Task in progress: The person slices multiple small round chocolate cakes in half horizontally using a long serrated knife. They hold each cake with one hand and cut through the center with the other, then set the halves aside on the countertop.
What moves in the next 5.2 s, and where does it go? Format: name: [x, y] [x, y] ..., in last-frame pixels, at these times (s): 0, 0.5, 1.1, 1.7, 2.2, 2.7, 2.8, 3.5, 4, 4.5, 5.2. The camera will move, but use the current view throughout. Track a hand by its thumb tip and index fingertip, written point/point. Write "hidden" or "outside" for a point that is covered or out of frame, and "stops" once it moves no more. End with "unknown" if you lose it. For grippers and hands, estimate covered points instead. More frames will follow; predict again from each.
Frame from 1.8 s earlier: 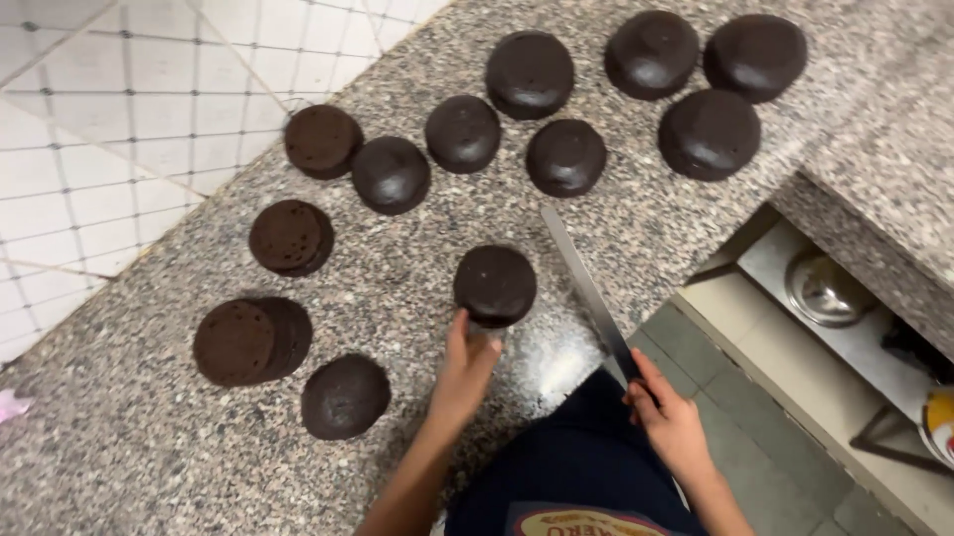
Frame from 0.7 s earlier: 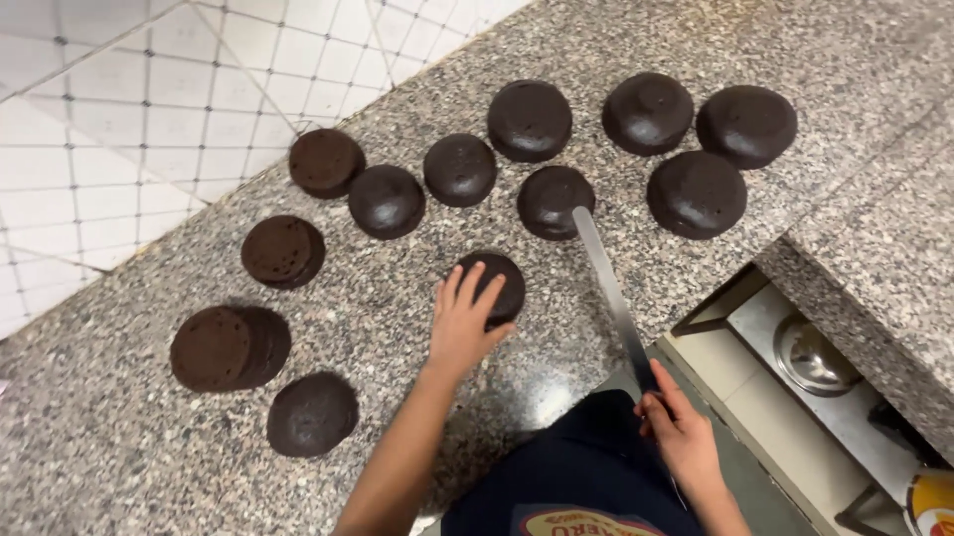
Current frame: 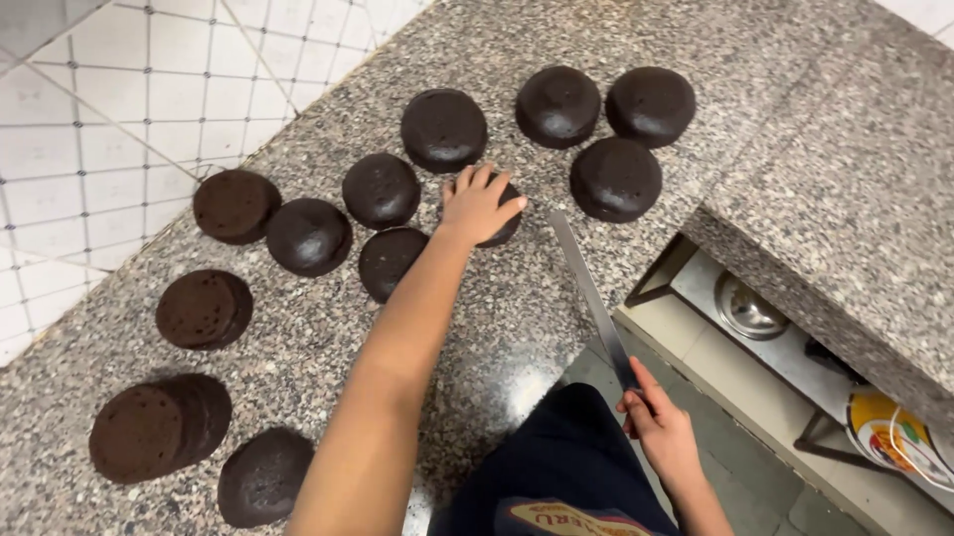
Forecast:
long serrated knife: [601, 317] [596, 351] [570, 313] [561, 311] [576, 352] [571, 371] [565, 356] [574, 360] [563, 366] [571, 306] [561, 326]
small round chocolate cake: [487, 208] [512, 311] [518, 294] [517, 304] [514, 307] [508, 306] [509, 308] [508, 287] [504, 287] [511, 267] [508, 259]
left hand: [526, 200]/[510, 171] [510, 309]/[479, 280] [541, 335]/[517, 271] [531, 349]/[531, 284] [533, 344]/[529, 285] [541, 342]/[516, 283] [542, 342]/[507, 283] [519, 334]/[506, 262] [529, 327]/[494, 265] [519, 311]/[494, 248] [528, 299]/[498, 241]
right hand: [628, 400]/[632, 362] [619, 409]/[622, 373] [581, 344]/[580, 312] [573, 336]/[571, 307] [589, 382]/[582, 351] [587, 402]/[577, 368] [586, 392]/[577, 361] [593, 399]/[585, 367] [585, 403]/[574, 367] [586, 339]/[580, 307] [575, 357]/[568, 322]

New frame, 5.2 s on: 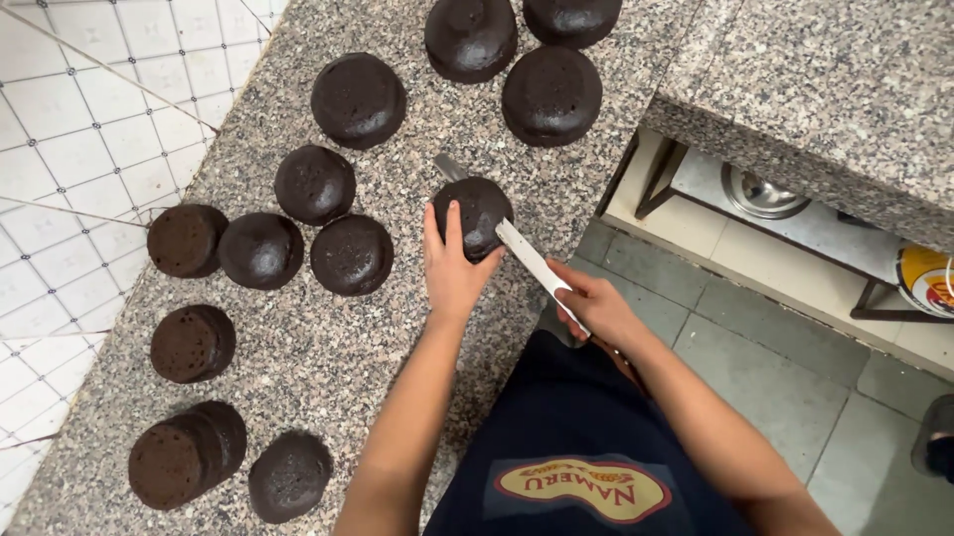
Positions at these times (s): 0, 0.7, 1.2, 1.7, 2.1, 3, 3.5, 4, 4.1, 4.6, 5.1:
long serrated knife: [543, 272] [572, 270] [575, 319] [578, 334] [597, 349] [536, 324] [558, 306] [608, 276] [606, 276] [551, 278] [544, 277]
small round chocolate cake: [473, 217] [482, 212] [488, 202] [502, 208] [502, 208] [502, 208] [502, 208] [507, 207] [500, 221] [478, 272] [478, 275]
thin domed chocolate cake slice: hidden hidden hidden [486, 230] [485, 234] [251, 509] [278, 497] stops
left hand: [503, 253]/[455, 202] [507, 265]/[458, 223] [500, 247]/[469, 197] [457, 273]/[469, 238] [495, 269]/[494, 209] [281, 500]/[234, 499] [272, 445]/[235, 444] [532, 177]/[517, 151] [520, 192]/[504, 173] [508, 318]/[487, 255] [507, 317]/[496, 259]
right hand: [562, 300]/[550, 266] [595, 300]/[584, 267] [595, 343]/[584, 309] [607, 353]/[587, 325] [615, 371]/[594, 340] [580, 363]/[561, 331] [600, 350]/[584, 313] [627, 314]/[622, 277] [624, 311]/[619, 275] [574, 303]/[562, 271] [568, 307]/[555, 278]

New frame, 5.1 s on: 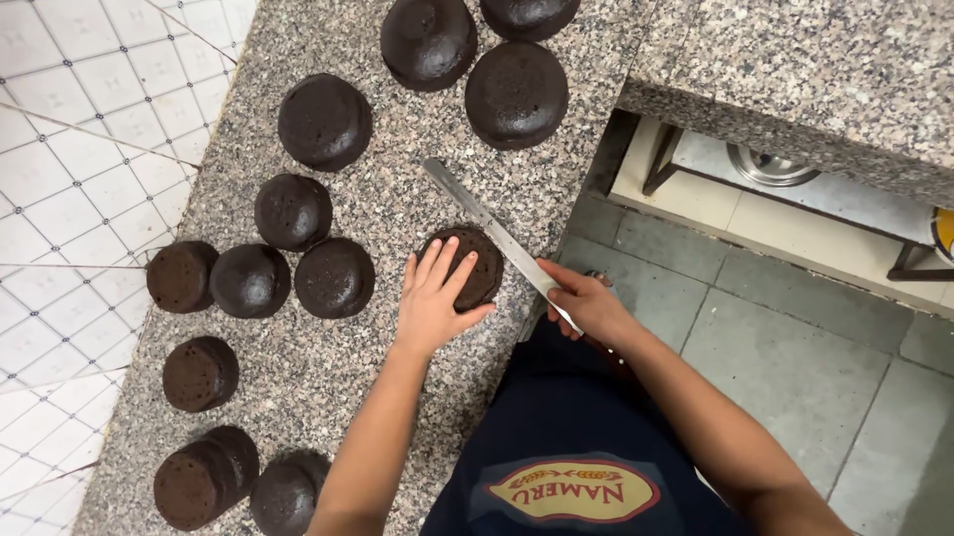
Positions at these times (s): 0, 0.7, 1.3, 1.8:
long serrated knife: [526, 265] [518, 272] [531, 260] [559, 292]
left hand: [491, 309]/[472, 253] [493, 299]/[470, 252] [504, 308]/[458, 255] [487, 286]/[458, 227]
right hand: [552, 294]/[539, 264] [545, 295]/[528, 264] [562, 290]/[547, 258] [587, 319]/[568, 286]

